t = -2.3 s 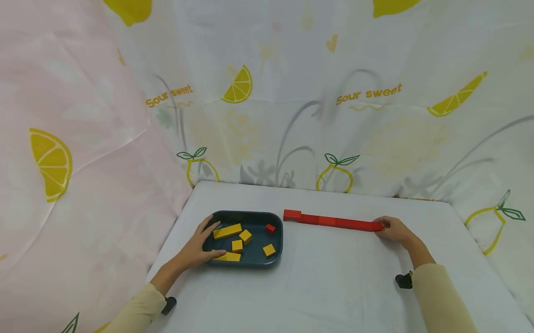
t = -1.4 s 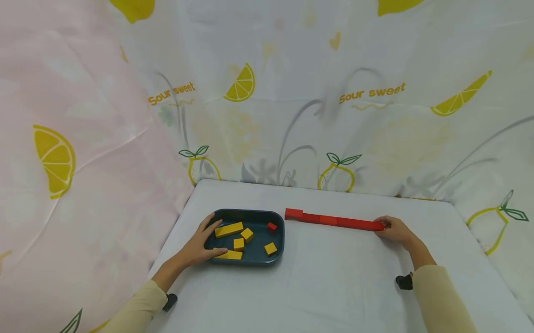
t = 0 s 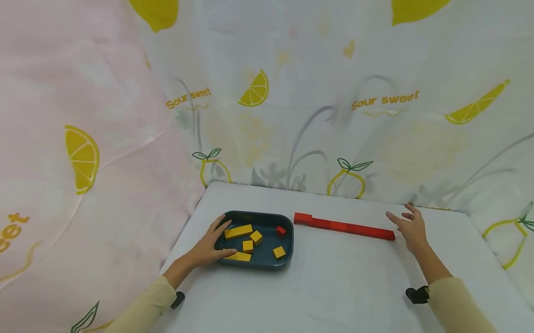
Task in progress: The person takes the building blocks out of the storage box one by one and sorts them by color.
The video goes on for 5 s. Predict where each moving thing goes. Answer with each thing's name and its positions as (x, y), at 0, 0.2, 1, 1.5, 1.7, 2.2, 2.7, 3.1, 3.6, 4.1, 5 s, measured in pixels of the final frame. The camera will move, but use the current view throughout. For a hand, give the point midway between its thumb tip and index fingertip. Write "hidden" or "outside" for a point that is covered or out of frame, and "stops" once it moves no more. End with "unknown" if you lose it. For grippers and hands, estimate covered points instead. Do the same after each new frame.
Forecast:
small red cube: (280, 230) (280, 230) (280, 230) hidden hidden hidden (267, 231) (262, 229) (259, 232) (258, 233) (293, 237)
right hand: (392, 208) (373, 202) (276, 228) (256, 231) (257, 230) (263, 238) (257, 230) (251, 230) (247, 233) (247, 234) (280, 240)

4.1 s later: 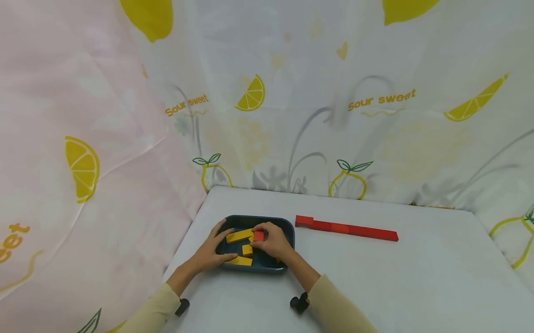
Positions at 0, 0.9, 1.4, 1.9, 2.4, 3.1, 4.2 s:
small red cube: (258, 237) (292, 240) (333, 248) (372, 244) (398, 237) stops
right hand: (247, 238) (280, 243) (322, 249) (362, 247) (389, 241) (402, 239) (399, 239)

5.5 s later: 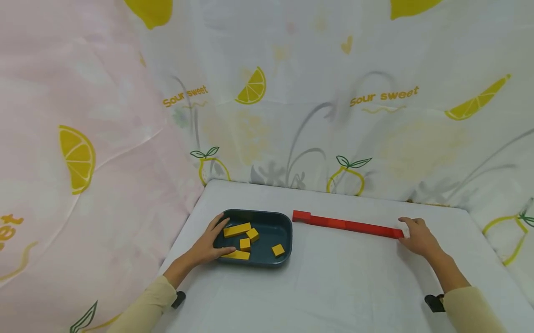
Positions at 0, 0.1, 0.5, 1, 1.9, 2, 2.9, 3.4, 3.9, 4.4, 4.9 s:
small yellow cube: (252, 234) (252, 234) (252, 234) (252, 234) (252, 234) (250, 237) (251, 252) stops
right hand: (396, 231) (392, 228) (355, 220) (287, 221) (241, 225) (239, 227) (240, 233) (239, 233) stops

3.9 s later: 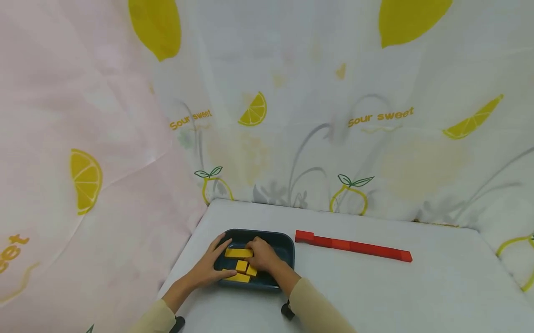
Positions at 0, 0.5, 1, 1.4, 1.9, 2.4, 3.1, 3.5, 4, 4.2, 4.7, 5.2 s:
long yellow block: (239, 253) (239, 251) (239, 252) (240, 249) (269, 236) (304, 244) (305, 258) stops
right hand: (239, 257) (239, 254) (239, 255) (240, 250) (268, 240) (302, 247) (305, 262) stops

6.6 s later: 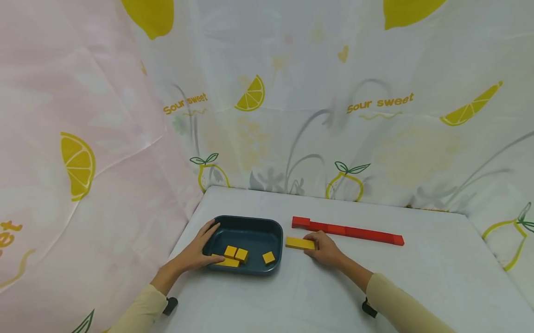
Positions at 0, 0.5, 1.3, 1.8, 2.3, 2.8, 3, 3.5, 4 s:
small yellow cube: (230, 252) (230, 252) (230, 252) (230, 252) (230, 252) (227, 245) (226, 243) stops
right hand: (299, 247) (300, 246) (289, 240) (249, 243) (227, 265) (226, 262) (226, 257) stops

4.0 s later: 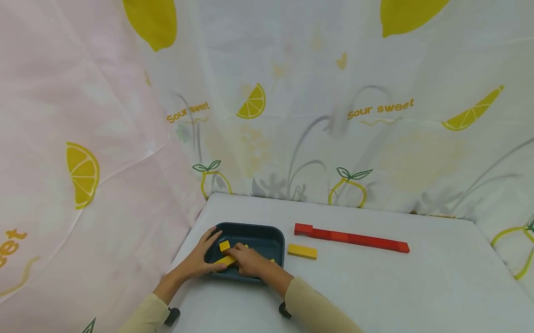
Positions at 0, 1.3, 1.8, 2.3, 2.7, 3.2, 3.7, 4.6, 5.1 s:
long yellow block: (227, 261) (229, 263) (229, 258) (247, 250) (276, 248) (325, 249) (336, 256) (332, 256) (331, 255)
right hand: (225, 261) (225, 264) (226, 261) (243, 254) (273, 252) (319, 254) (334, 259) (331, 258) (329, 258)

